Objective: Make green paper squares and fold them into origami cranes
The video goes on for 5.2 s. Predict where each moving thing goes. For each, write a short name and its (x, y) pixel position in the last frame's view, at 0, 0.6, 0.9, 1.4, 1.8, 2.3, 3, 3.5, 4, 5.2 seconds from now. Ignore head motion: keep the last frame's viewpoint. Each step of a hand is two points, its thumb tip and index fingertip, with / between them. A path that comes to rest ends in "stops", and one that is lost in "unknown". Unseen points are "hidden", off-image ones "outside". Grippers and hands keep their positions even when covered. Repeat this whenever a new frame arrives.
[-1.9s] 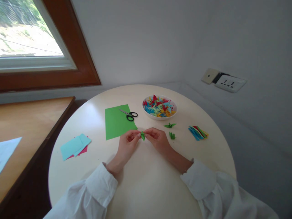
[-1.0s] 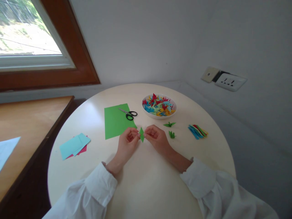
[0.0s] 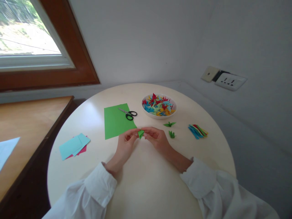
left hand: (140, 134)/(141, 130) (140, 134)/(141, 130) (143, 135)/(142, 131) (140, 134)/(141, 135) (141, 134)/(140, 135) (142, 134)/(141, 135) (143, 134)/(140, 137) (143, 134)/(140, 136) (144, 135)/(137, 141) (142, 134)/(139, 130)
right hand: (143, 135)/(140, 130) (144, 136)/(141, 130) (143, 135)/(141, 131) (142, 134)/(141, 132) (142, 134)/(142, 135) (142, 134)/(144, 137) (140, 138)/(142, 138) (140, 137)/(144, 142) (142, 138)/(145, 142) (145, 134)/(147, 139)

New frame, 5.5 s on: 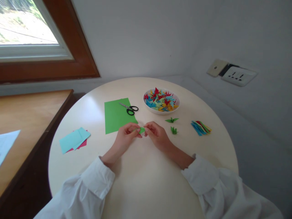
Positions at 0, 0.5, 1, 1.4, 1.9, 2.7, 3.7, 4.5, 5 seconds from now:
left hand: (143, 130)/(140, 129) (145, 131)/(143, 128) (145, 130)/(143, 128) (145, 131)/(143, 128) (145, 130)/(142, 130) (143, 131)/(143, 132) (142, 129)/(141, 130) (143, 128)/(137, 130) (144, 128)/(134, 131)

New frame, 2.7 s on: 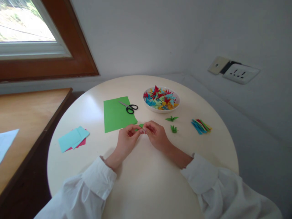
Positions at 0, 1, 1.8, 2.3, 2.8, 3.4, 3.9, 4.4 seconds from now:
left hand: (143, 130)/(142, 131) (141, 128)/(140, 129) (142, 127)/(136, 129) (143, 127)/(133, 129) (145, 127)/(135, 129) (144, 128)/(136, 123) (142, 126)/(137, 125) (139, 127)/(135, 132)
right hand: (144, 127)/(144, 130) (144, 128)/(143, 130) (143, 127)/(142, 129) (141, 128)/(146, 123) (143, 127)/(146, 123) (144, 125)/(145, 123) (141, 128)/(143, 126) (141, 129)/(142, 128)

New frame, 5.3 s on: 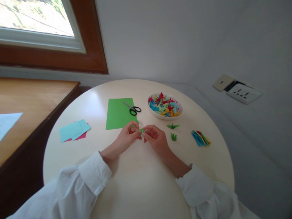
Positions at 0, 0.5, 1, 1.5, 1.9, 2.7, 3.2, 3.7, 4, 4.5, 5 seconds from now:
small folded green origami paper: (142, 131) (141, 132) (143, 129) (142, 129) (143, 129) (144, 130) (145, 130) (144, 131) (143, 131) (145, 136) (146, 136)
left hand: (145, 131)/(140, 128) (145, 131)/(140, 131) (146, 132)/(143, 131) (145, 133)/(143, 132) (144, 132)/(143, 131) (143, 133)/(143, 133) (146, 129)/(141, 130) (142, 131)/(140, 137) (141, 131)/(138, 136) (147, 133)/(141, 142) (147, 132)/(142, 142)
right hand: (142, 133)/(143, 130) (141, 134)/(143, 135) (144, 131)/(145, 133) (145, 131)/(145, 133) (144, 131)/(144, 132) (144, 132)/(146, 134) (143, 133)/(151, 132) (143, 133)/(150, 132) (145, 130)/(149, 130) (144, 129)/(149, 142) (145, 128)/(148, 141)

